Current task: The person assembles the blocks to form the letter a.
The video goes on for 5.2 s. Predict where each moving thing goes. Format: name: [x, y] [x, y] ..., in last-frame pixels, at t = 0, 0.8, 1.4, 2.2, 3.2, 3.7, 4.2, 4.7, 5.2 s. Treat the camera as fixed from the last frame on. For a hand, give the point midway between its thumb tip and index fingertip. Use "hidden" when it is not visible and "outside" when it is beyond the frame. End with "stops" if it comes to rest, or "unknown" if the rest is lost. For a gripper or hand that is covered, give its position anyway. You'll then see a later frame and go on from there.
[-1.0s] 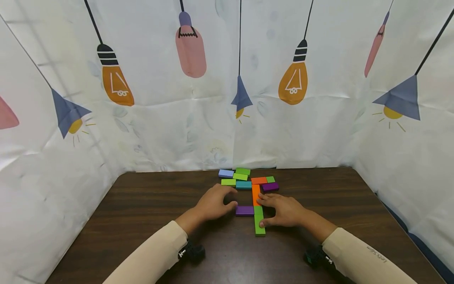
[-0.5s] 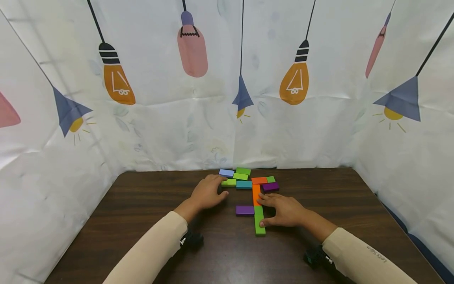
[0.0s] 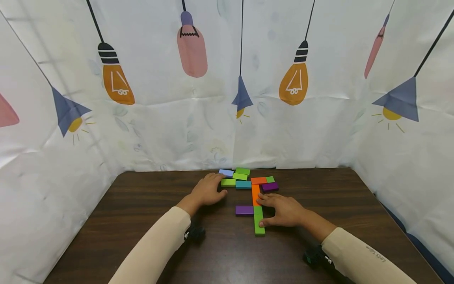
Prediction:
light blue block: [226, 173] [220, 174] [209, 180] [206, 188] [221, 203] [224, 208] stops
left hand: [219, 185] [214, 181] [200, 183] [196, 191] [213, 206] [216, 212] [218, 214] [219, 215] [222, 212]

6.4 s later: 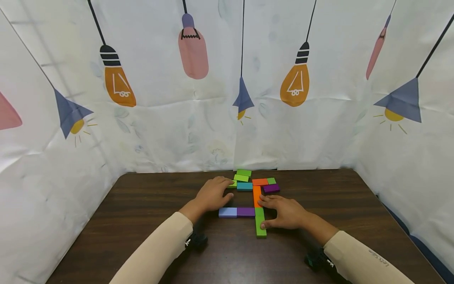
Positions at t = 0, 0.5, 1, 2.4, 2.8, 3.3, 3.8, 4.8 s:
lime green block: [241, 178] [241, 178] [241, 178] [217, 178] [213, 182] [211, 184] [209, 191] [212, 212]
left hand: [227, 190] [232, 189] [232, 187] [209, 184] [205, 188] [202, 188] [200, 194] [203, 217]

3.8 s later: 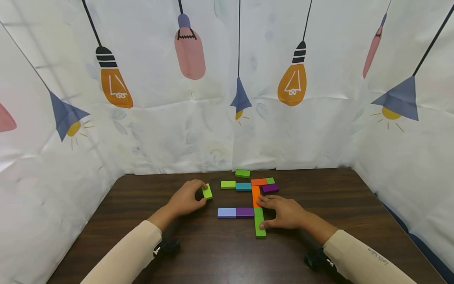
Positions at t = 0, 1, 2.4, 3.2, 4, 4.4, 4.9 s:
lime green block: [207, 192] [211, 213] [214, 222] stops
left hand: [199, 195] [202, 218] [206, 226] [212, 196] [229, 187] [234, 185] [236, 183]

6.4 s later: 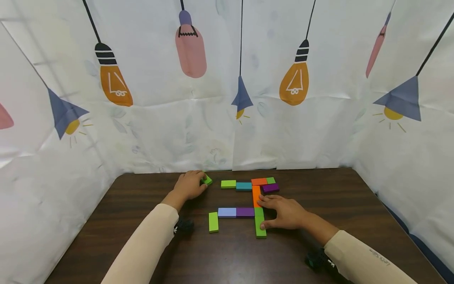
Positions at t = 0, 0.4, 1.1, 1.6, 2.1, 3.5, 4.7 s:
green block: [207, 180] [202, 185] [202, 194] [207, 206] [209, 220] [218, 246] [220, 242]
left hand: [199, 183] [195, 187] [195, 197] [200, 211] [202, 227] [211, 255] [212, 248]

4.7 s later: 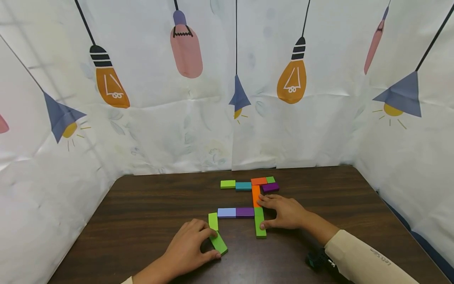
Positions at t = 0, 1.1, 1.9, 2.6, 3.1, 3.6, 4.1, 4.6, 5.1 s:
dark purple block: [270, 187] [270, 187] [269, 188] [276, 193] [275, 197] [262, 209] [252, 225] [245, 234] [242, 245]
right hand: [252, 216] [252, 214] [267, 194] [275, 198] [273, 203] [262, 214] [251, 231] [245, 241] [241, 250]

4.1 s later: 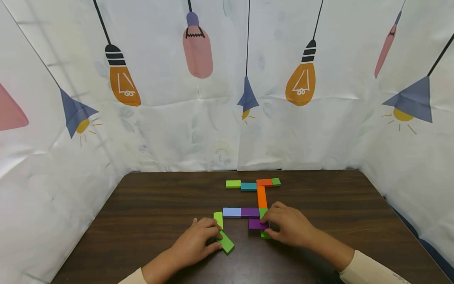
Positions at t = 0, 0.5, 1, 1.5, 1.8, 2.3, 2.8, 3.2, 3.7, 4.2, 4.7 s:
dark purple block: [258, 225] [251, 234] [247, 245] stops
right hand: [257, 231] [250, 240] [246, 249] [246, 252] [246, 252] [246, 252] [247, 251] [247, 251] [248, 247] [247, 247] [261, 203]

